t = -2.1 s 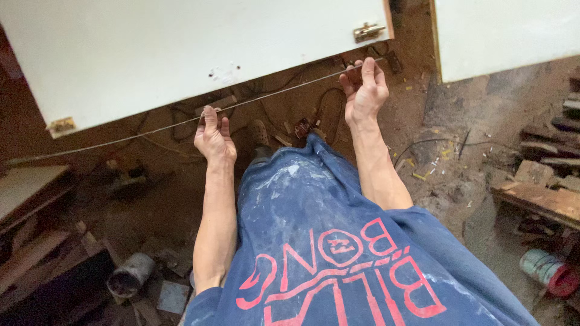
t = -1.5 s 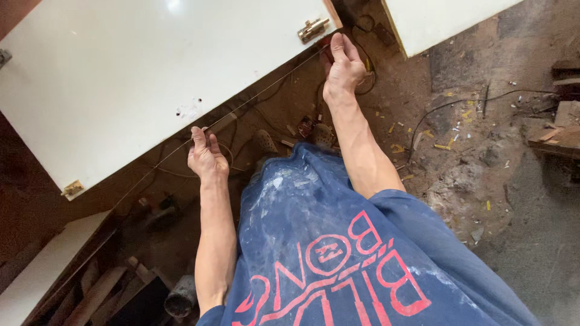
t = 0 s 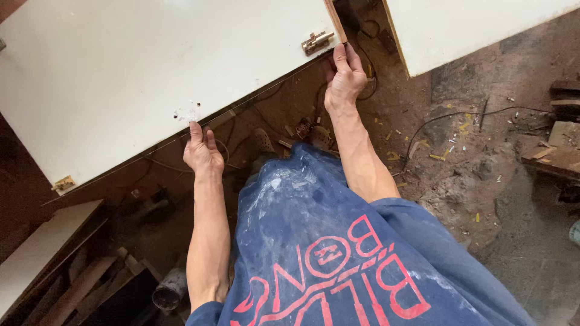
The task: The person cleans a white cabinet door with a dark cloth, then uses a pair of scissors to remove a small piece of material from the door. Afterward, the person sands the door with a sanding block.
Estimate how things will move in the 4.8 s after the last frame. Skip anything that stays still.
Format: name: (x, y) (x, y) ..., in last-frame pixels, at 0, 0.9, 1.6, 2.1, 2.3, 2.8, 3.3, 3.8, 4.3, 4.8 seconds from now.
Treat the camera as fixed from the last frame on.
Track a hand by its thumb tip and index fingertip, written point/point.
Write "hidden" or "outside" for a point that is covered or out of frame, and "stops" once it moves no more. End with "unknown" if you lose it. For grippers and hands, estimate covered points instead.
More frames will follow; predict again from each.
right hand: (341, 48)/(342, 42) (344, 47)/(346, 42) (345, 47)/(347, 40) (344, 48)/(345, 42) (345, 45)/(347, 39) (344, 50)/(349, 42) (344, 48)/(346, 43) (347, 49)/(348, 43) (339, 57)/(356, 41) (338, 46)/(330, 44)

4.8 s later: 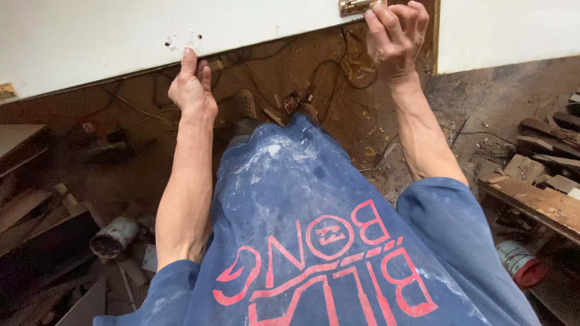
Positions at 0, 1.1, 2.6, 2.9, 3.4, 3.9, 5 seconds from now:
thin dark edge banding strip: (198, 59) (180, 61) (179, 62) (178, 62) (179, 61) (176, 62) (184, 58)
right hand: (375, 16)/(368, 10) (282, 40)/(279, 38) (284, 37)/(276, 39) (280, 46)/(293, 30) (346, 21)/(348, 21) (283, 43)/(280, 40) (225, 52)/(227, 55)

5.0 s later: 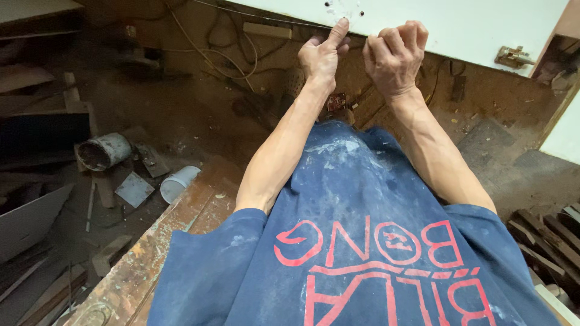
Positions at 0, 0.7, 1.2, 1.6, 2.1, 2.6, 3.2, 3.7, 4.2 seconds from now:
thin dark edge banding strip: (326, 27) (326, 27) (331, 31) (325, 33) (324, 29) (358, 31) hidden hidden hidden
left hand: (344, 23)/(335, 31) (270, 18)/(270, 34) (236, 16)/(228, 14) (219, 33)/(203, 19) (200, 28)/(206, 28) (220, 7)/(217, 2) (217, 14)/(216, 11) (218, 13)/(218, 11) (220, 11)/(222, 15)
right hand: (372, 43)/(374, 46) (381, 44)/(380, 50) (372, 41)/(375, 46) (374, 45)/(374, 45) (371, 40)/(374, 45) (375, 40)/(375, 37) (359, 37)/(369, 32) (343, 29)/(341, 24) (343, 30)/(342, 31)

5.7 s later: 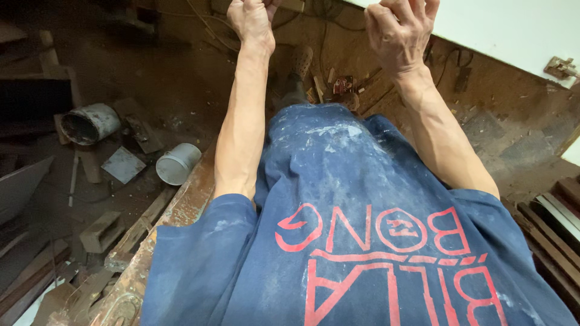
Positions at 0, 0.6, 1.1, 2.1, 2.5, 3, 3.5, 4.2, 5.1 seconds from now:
thin dark edge banding strip: hidden (427, 38) (397, 25) (390, 20) (396, 21) (394, 21) (390, 20) (391, 17) (384, 16)
right hand: (375, 14)/(375, 15) (377, 13)/(372, 19) (332, 4)/(333, 4) outside outside outside outside outside outside

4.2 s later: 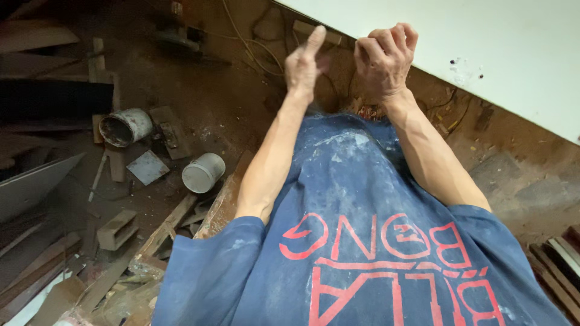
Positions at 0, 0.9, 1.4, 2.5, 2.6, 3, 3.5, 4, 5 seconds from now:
thin dark edge banding strip: (444, 81) (437, 79) (432, 78) (423, 69) (424, 71) (422, 73) (423, 68) (436, 74) (495, 112)
left hand: (319, 31)/(319, 45) (307, 16)/(307, 12) (304, 15)/(305, 13) (274, 2)/outside (275, 2)/outside outside outside outside/(258, 1) (486, 102)/(523, 95)
right hand: (363, 43)/(363, 44) (363, 40)/(362, 45) (343, 38)/(353, 28) (307, 16)/(307, 17) (309, 15)/(306, 15) (303, 13)/(307, 15) (289, 8)/(301, 7) (282, 13)/(301, 0) (571, 131)/(574, 132)

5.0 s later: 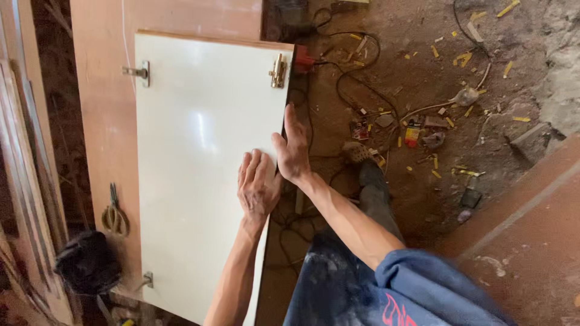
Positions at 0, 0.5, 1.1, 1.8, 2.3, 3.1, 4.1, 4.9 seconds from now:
thin dark edge banding strip: (273, 199) (274, 188) (271, 198) (271, 206) (273, 212) (270, 256) hidden hidden
dark cloth: (88, 264) (88, 264) (88, 264) (88, 264) (88, 264) hidden (47, 299) (290, 237)
left hand: (279, 171)/(265, 152) (279, 170)/(269, 149) (269, 161)/(269, 144) (269, 160)/(270, 143) (271, 144)/(276, 123) (258, 292)/(262, 291) (196, 257)/(190, 258) (281, 267)/(258, 253)
right hand: (273, 122)/(281, 89) (281, 92)/(299, 62) (289, 129)/(291, 100) (280, 196)/(282, 165) (277, 215)/(276, 189) (208, 255)/(215, 247) (29, 272)/(20, 274) (321, 147)/(301, 146)

